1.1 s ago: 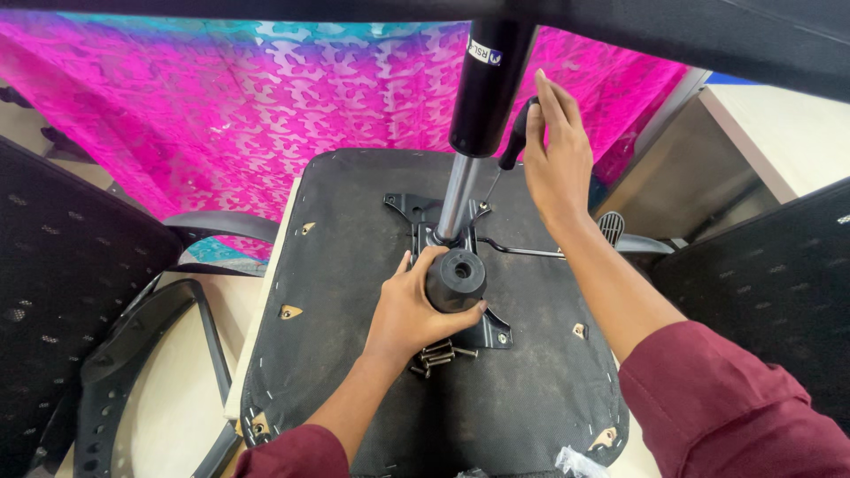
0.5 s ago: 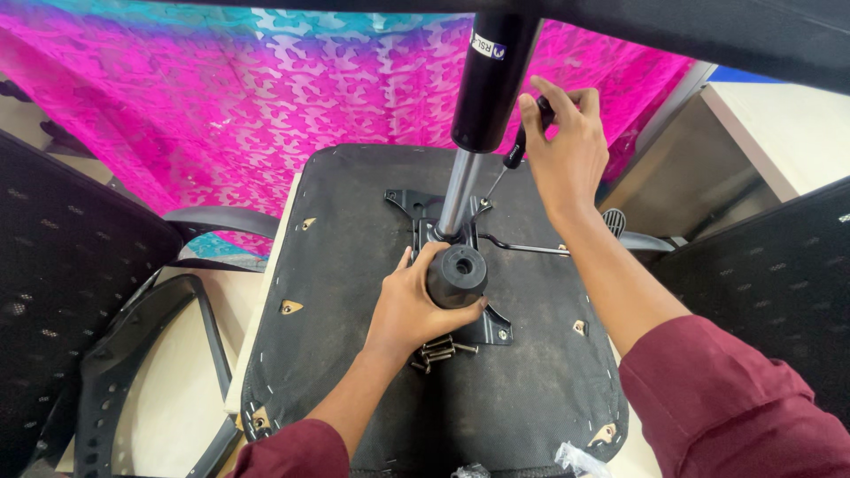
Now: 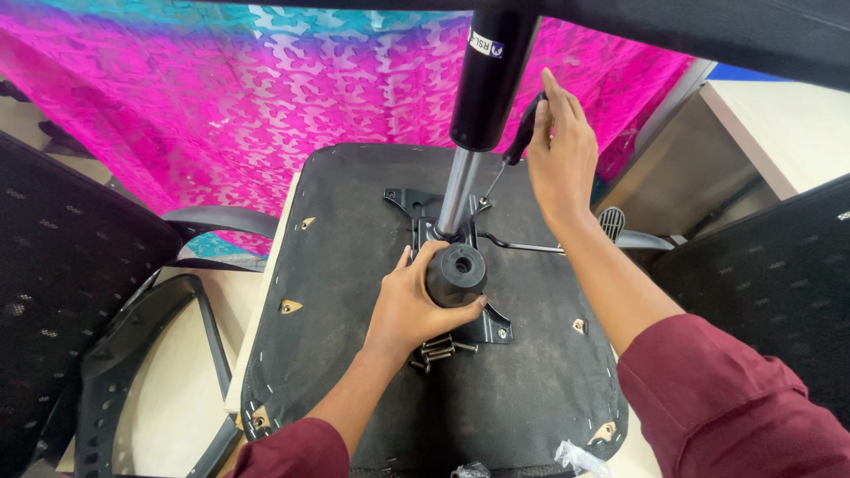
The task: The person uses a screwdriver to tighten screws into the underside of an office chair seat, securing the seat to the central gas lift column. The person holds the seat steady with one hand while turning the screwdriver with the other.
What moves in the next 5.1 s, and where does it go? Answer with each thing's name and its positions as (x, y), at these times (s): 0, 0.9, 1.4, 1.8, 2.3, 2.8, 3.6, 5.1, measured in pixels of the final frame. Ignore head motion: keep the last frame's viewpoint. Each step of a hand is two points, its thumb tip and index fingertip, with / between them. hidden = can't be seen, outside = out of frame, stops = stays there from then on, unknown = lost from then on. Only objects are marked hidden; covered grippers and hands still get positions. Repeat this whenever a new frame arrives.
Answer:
right hand: (538, 98)/(544, 62) (541, 99)/(561, 59) (525, 102)/(531, 84) (521, 110)/(534, 88) (533, 94)/(546, 52) (524, 102)/(530, 81) (528, 108)/(533, 83) (529, 98)/(529, 65)

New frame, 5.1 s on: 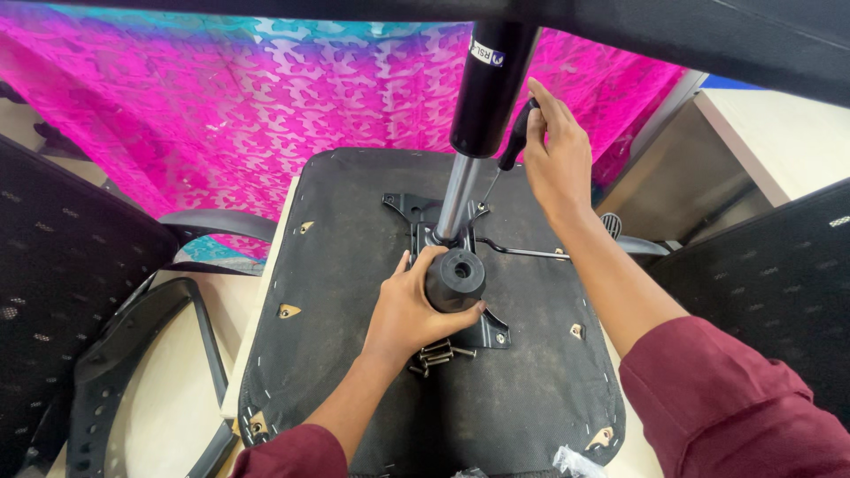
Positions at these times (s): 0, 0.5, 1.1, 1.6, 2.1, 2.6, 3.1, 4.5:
black-handled screwdriver: (510, 153) (512, 152) (512, 152) (511, 153) (533, 163) (516, 212) (394, 231) (411, 228)
left hand: (483, 309)/(455, 260) (483, 308)/(456, 260) (483, 309)/(456, 259) (483, 308)/(454, 259) (479, 322)/(441, 243) (444, 361)/(432, 352) (443, 358)/(437, 348) (439, 337)/(434, 333)
right hand: (529, 104)/(528, 71) (527, 103)/(531, 76) (525, 113)/(532, 92) (514, 115)/(542, 107) (531, 119)/(560, 130) (492, 198)/(525, 185) (394, 202)/(396, 197) (423, 190)/(422, 189)

